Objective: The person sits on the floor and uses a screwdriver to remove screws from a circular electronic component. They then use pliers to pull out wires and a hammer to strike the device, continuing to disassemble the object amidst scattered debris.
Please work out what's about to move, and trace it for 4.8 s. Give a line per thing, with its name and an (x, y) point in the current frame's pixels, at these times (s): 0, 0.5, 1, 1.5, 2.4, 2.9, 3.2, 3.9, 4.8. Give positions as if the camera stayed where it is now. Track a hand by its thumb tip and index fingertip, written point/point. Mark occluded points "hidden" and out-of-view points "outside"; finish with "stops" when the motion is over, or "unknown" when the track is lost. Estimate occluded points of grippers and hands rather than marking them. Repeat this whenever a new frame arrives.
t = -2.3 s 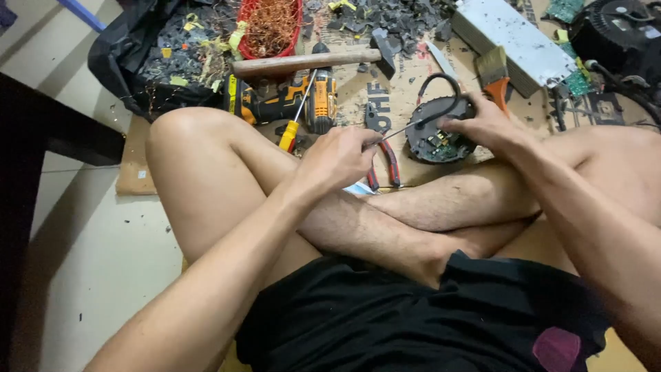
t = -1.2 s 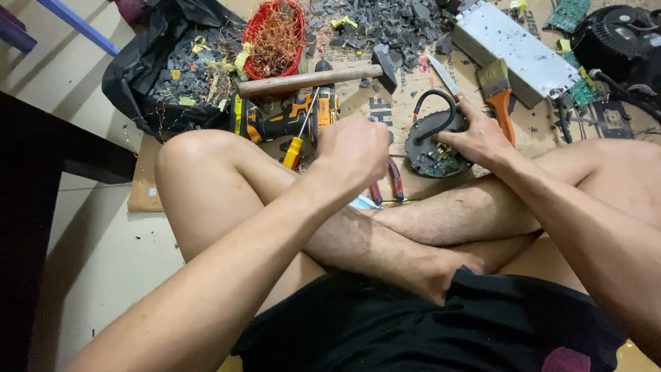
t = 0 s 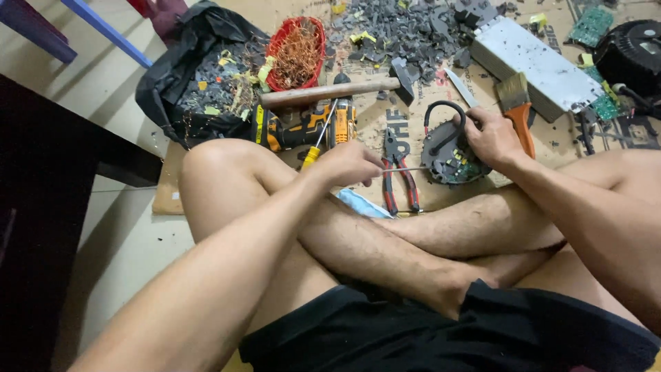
round black electronic component with cable: (455, 154) (452, 153) (450, 148) (448, 150) (461, 124) (443, 148) (446, 153) stops
blue-handled screwdriver: (384, 170) (385, 164) (375, 164) hidden hidden (398, 158) (396, 168) hidden (408, 140)
left hand: (379, 176)/(385, 171) (382, 168)/(385, 164) (369, 169)/(373, 162) (401, 150)/(394, 157) (437, 132)/(429, 135) (386, 157)/(382, 156) (387, 168)/(390, 171) (391, 154)/(389, 161) (397, 134)/(397, 135)

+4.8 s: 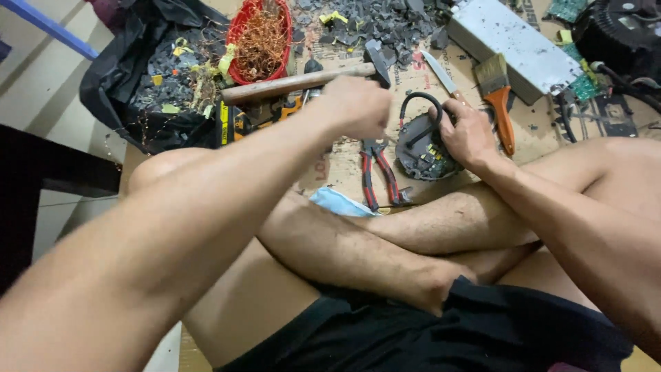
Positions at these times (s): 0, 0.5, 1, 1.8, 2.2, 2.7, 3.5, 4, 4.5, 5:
blue-handled screwdriver: (386, 134) (383, 143) (380, 155) (369, 167) (363, 173) (385, 162) (367, 151) (380, 165) (386, 150) (380, 155)
left hand: (374, 129)/(374, 130) (370, 133)/(363, 130) (365, 143)/(353, 142) (375, 167)/(367, 177) (356, 179)/(340, 182) (365, 158)/(364, 165) (358, 151)/(347, 156) (375, 164)/(364, 182) (379, 147)/(363, 145) (373, 152)/(356, 165)
right hand: (432, 109)/(436, 117) (427, 105)/(432, 114) (426, 105)/(430, 113) (431, 99)/(436, 111) (435, 100)/(436, 110) (428, 105)/(431, 113) (430, 101)/(433, 110) (425, 100)/(430, 109) (426, 103)/(432, 112) (421, 99)/(429, 110)

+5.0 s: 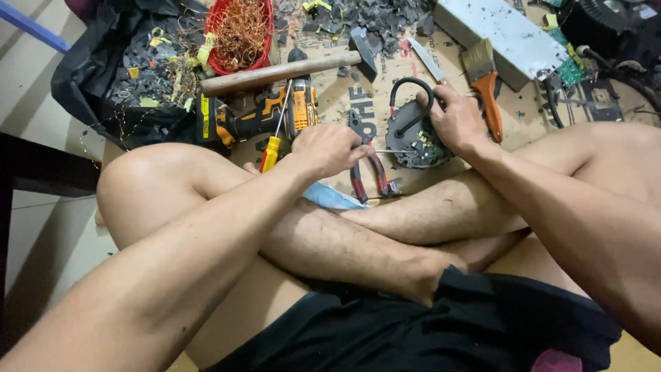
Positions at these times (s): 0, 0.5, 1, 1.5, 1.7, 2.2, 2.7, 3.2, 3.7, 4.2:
blue-handled screwdriver: (373, 151) (377, 161) (361, 172) (384, 165) (393, 162) (386, 172) (371, 177) (397, 160) (372, 158) (377, 161)
left hand: (367, 148)/(349, 161) (373, 157)/(360, 177) (355, 182)/(362, 179) (364, 178)/(363, 179) (372, 175)/(371, 178) (371, 185)/(382, 185) (358, 190)/(363, 196) (374, 181)/(386, 178) (365, 162)/(363, 172) (371, 162)/(355, 177)
right hand: (414, 94)/(422, 105) (415, 92)/(422, 102) (423, 108)/(443, 105) (423, 106)/(433, 96) (423, 106)/(434, 91) (418, 106)/(440, 97) (426, 109)/(434, 98) (426, 109)/(432, 89) stops

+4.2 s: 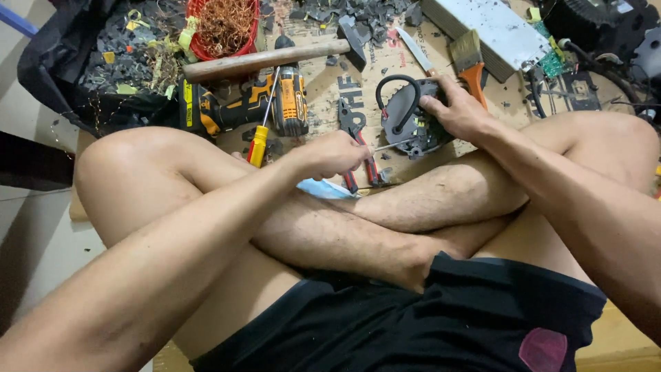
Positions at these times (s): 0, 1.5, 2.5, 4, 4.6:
round black electronic component with cable: (416, 118) (441, 96) (427, 105) (413, 115) (410, 133)
blue-handled screwdriver: (370, 152) (329, 133) (320, 134) stops
red and black pliers: (355, 143) (355, 143) (355, 136) (381, 154) (390, 183)
left hand: (364, 153)/(348, 168) (336, 136)/(321, 145) (356, 154)/(341, 150) (381, 167)/(371, 166) (399, 178)/(394, 189)
right hand: (416, 102)/(418, 81) (463, 82)/(478, 71) (441, 86)/(453, 92) (423, 86)/(439, 93) (420, 86)/(431, 93)

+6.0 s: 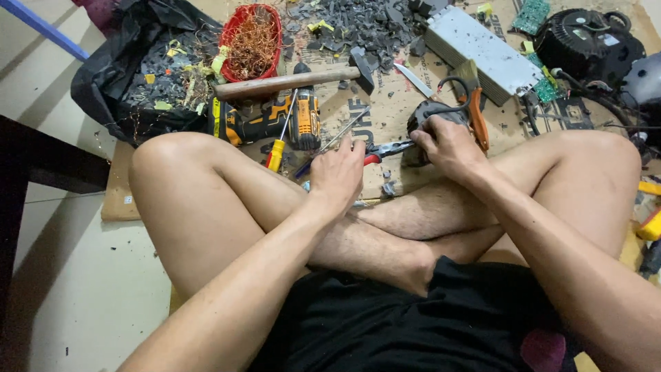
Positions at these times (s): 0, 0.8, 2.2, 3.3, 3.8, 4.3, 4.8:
round black electronic component with cable: (436, 130) (437, 130) (411, 146) stops
red and black pliers: (370, 157) (356, 155) (345, 150) (392, 180) (387, 144) (381, 157) (377, 158)
left hand: (350, 164)/(354, 150) (343, 168)/(340, 153) (373, 176)/(351, 154) (394, 166)/(401, 176) (373, 158)/(366, 153) (362, 163)/(362, 157) (363, 166)/(365, 156)
right hand: (413, 137)/(418, 139) (447, 79)/(445, 82) (423, 148)/(444, 153) (421, 141)/(439, 154) (448, 130)/(451, 111) (429, 143)/(419, 132) (432, 139)/(415, 123)

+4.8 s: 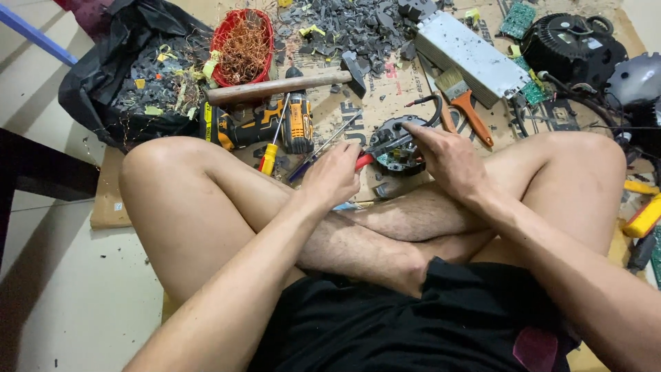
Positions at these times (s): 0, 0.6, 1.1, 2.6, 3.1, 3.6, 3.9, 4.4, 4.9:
round black electronic component with cable: (401, 146) (403, 145) (394, 152) (427, 132) (421, 138) (419, 140) (421, 143) (422, 139) (422, 136)
blue-handled screwdriver: (322, 148) (322, 148) (322, 148) (322, 148) (314, 149) (389, 162) (399, 165) (400, 158) (408, 155)
red and black pliers: (366, 159) (355, 153) (333, 151) (350, 152) (348, 170) stops
left hand: (354, 168)/(356, 158) (355, 165)/(351, 160) (335, 169)/(332, 167) (352, 164)/(335, 150) (329, 159)/(316, 158) (385, 180)/(396, 177) (397, 188)/(402, 182) (394, 170)/(401, 170) (408, 175)/(407, 165)
right hand: (421, 141)/(404, 125) (430, 127)/(427, 135) (370, 135)/(376, 138) (440, 130)/(468, 127) (421, 137)/(433, 125) (418, 138)/(435, 126) (427, 141)/(448, 129) (414, 135)/(437, 114) (410, 136)/(441, 113)

